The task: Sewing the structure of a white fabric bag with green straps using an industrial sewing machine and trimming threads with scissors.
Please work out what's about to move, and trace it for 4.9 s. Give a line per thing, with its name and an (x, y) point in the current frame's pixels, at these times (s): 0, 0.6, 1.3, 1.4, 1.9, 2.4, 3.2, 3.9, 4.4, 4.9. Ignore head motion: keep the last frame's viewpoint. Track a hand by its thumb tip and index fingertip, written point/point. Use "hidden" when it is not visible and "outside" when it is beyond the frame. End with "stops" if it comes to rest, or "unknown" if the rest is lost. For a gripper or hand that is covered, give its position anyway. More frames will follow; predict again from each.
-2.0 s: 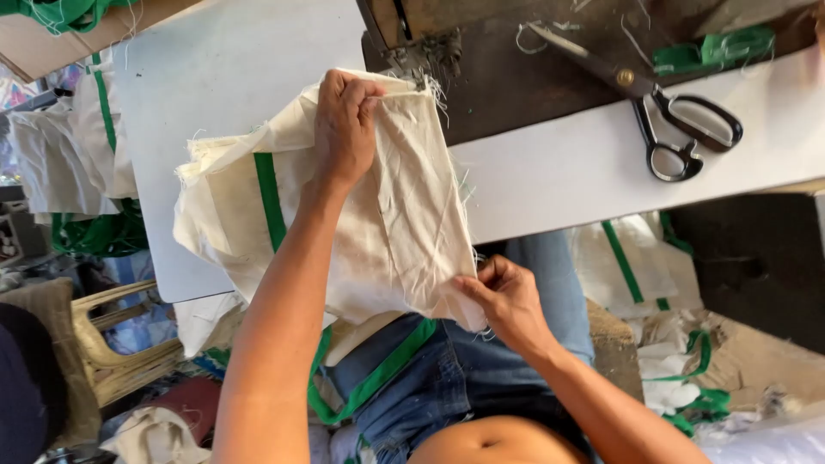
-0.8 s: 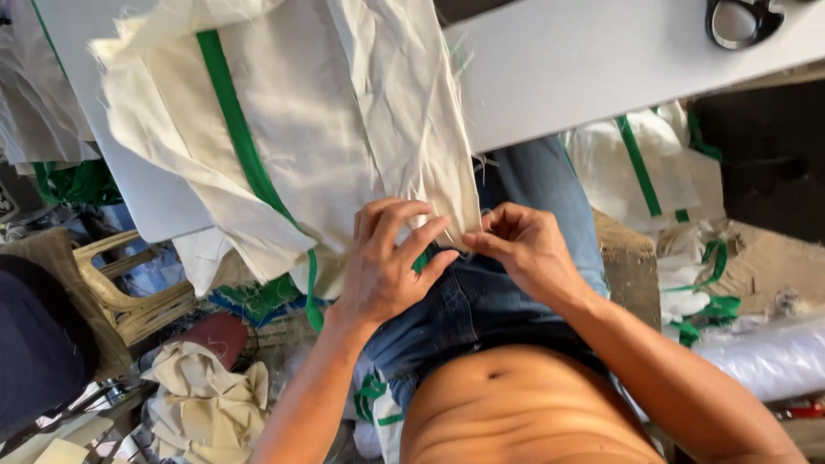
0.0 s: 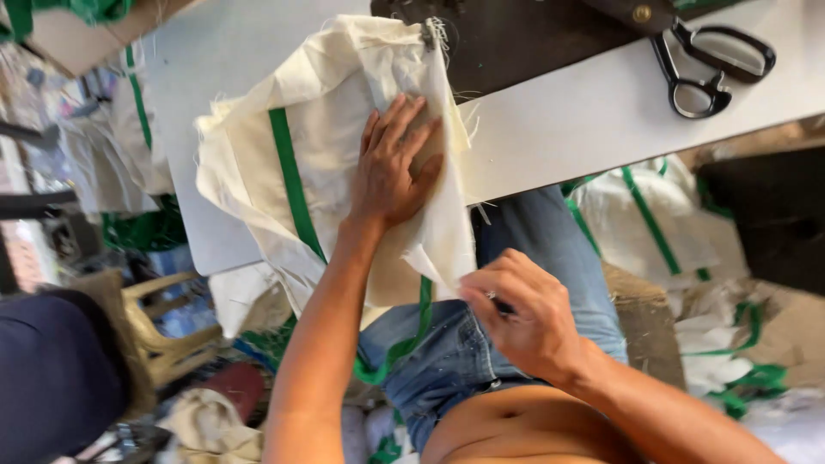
white bag with green straps: (338, 168) (346, 156) (337, 155) (335, 151) (332, 144) (334, 140) (311, 144) (302, 101) (307, 115) (309, 110)
left hand: (440, 154)/(439, 118) (441, 159)/(445, 132) (437, 154)/(445, 133) (435, 154)/(447, 128) (436, 150)/(447, 130) (432, 155)/(449, 130) (424, 155)/(435, 117) (402, 96)/(420, 63) (420, 124)/(428, 92) (425, 124)/(431, 89)
right hand: (465, 289)/(465, 284) (491, 278)/(472, 279) (484, 199)/(462, 133) (482, 198)/(464, 133) (486, 207)/(469, 153) (477, 204)/(463, 139) (461, 181)/(452, 128) (460, 123)/(431, 69) (461, 155)/(447, 112) (456, 184)/(463, 144)

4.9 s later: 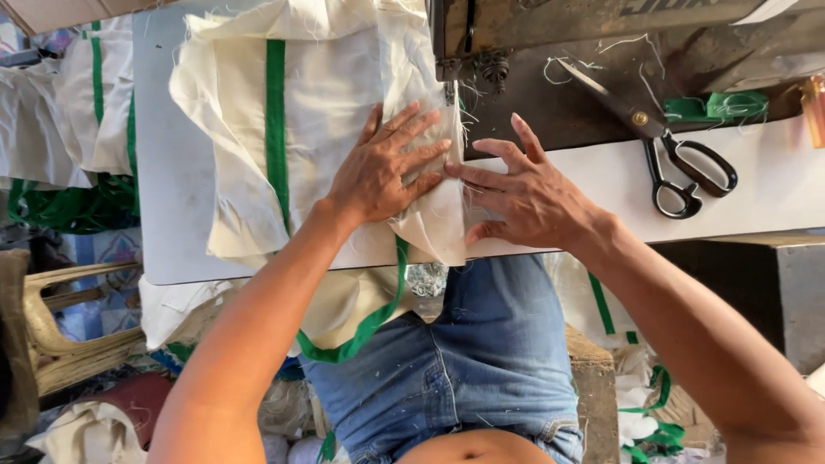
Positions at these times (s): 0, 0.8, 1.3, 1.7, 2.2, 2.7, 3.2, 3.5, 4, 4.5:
white bag with green straps: (329, 139) (331, 154) (335, 152) (340, 144) (333, 144) (336, 154) (338, 143) (338, 139) (333, 138) (330, 137)
left hand: (442, 175)/(450, 142) (447, 274)/(454, 241) (436, 246)/(423, 250) (425, 236)/(442, 240) (442, 241)/(444, 240) (453, 246)/(447, 241) (437, 231)/(439, 244) (443, 238)/(440, 253) (442, 245)/(449, 248) (451, 257)/(449, 250)
right hand: (466, 239)/(474, 200) (472, 316)/(449, 228) (474, 308)/(478, 247) (463, 316)/(461, 243) (473, 292)/(477, 250) (458, 289)/(449, 247) (460, 311)/(463, 248) (461, 313)/(468, 250) (461, 314)/(465, 247) (463, 309)/(460, 245)

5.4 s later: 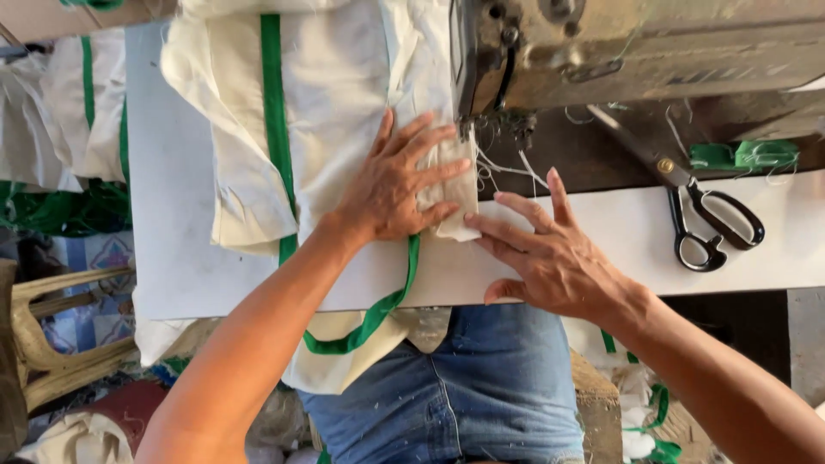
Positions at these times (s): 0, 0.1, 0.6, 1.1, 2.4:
white bag with green straps: (329, 122) (329, 117) (328, 107) (328, 97) (318, 90)
left hand: (458, 208)/(468, 165) (458, 210)/(465, 184) (454, 188)/(462, 168) (447, 202)/(469, 155) (439, 164)/(458, 136)
right hand: (485, 298)/(478, 236) (484, 302)/(479, 233) (487, 268)/(472, 197) (485, 230)/(477, 161) (750, 202)/(813, 149)

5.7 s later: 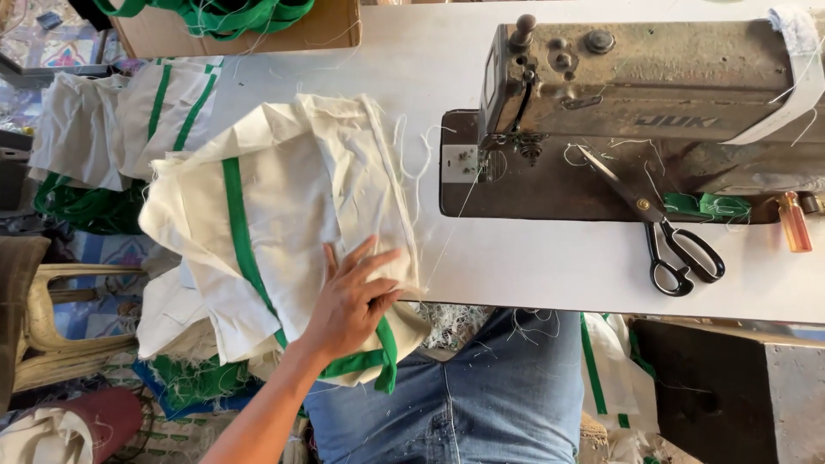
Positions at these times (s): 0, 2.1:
left hand: (404, 291)/(397, 288) (309, 251)/(285, 209)
right hand: (798, 268)/(768, 253) (648, 460)/(606, 428)

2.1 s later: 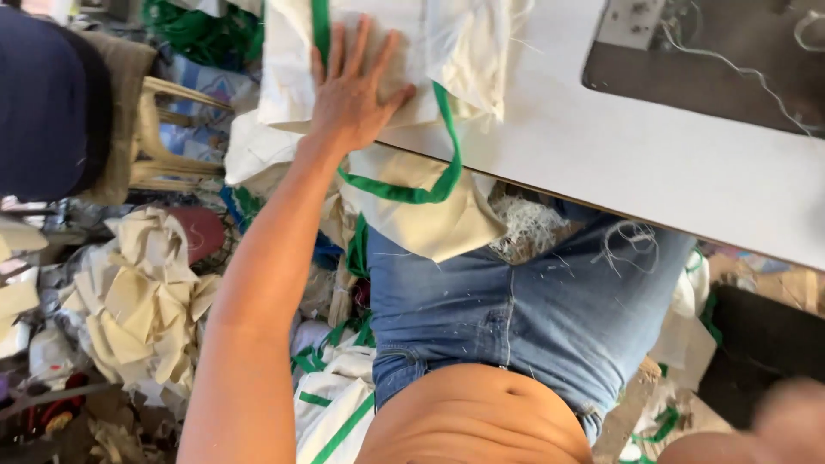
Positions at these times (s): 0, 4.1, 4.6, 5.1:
white bag with green straps: (387, 52) outside stops
white bag piece with green straps: hidden (596, 428) (638, 384) (720, 300)
right hand: (800, 400)/(757, 351) (565, 384)/(557, 386) unknown

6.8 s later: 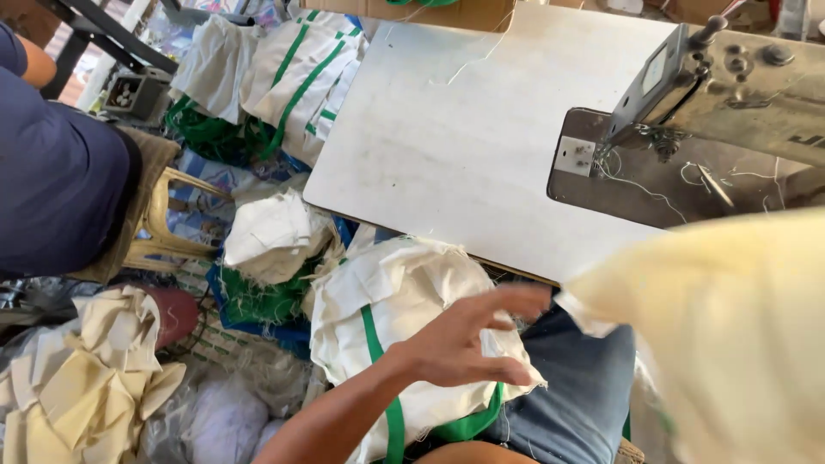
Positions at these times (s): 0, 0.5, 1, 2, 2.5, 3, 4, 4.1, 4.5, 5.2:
white bag piece with green straps: (670, 432) (589, 250) (661, 362) (601, 400) (585, 403) (683, 396) (677, 304) (727, 332) (542, 397) (463, 209)
cream fabric panel: (722, 322) (453, 185) (450, 161) (435, 196) (289, 103) (370, 161) (363, 168) stops
left hand: (521, 376)/(536, 303) (406, 165)/(401, 157) (435, 227)/(406, 194) (459, 95)/(455, 97) outside (529, 116)/(529, 105) (599, 199)/(587, 197) (621, 147)/(611, 159) unknown
right hand: (660, 315)/(662, 285) (693, 191)/(651, 185) (686, 289)/(670, 287) (544, 301)/(530, 277) (546, 334)/(540, 307) (755, 367)/(718, 346) outside outside (703, 458)/(680, 404) (572, 194)/(579, 198)

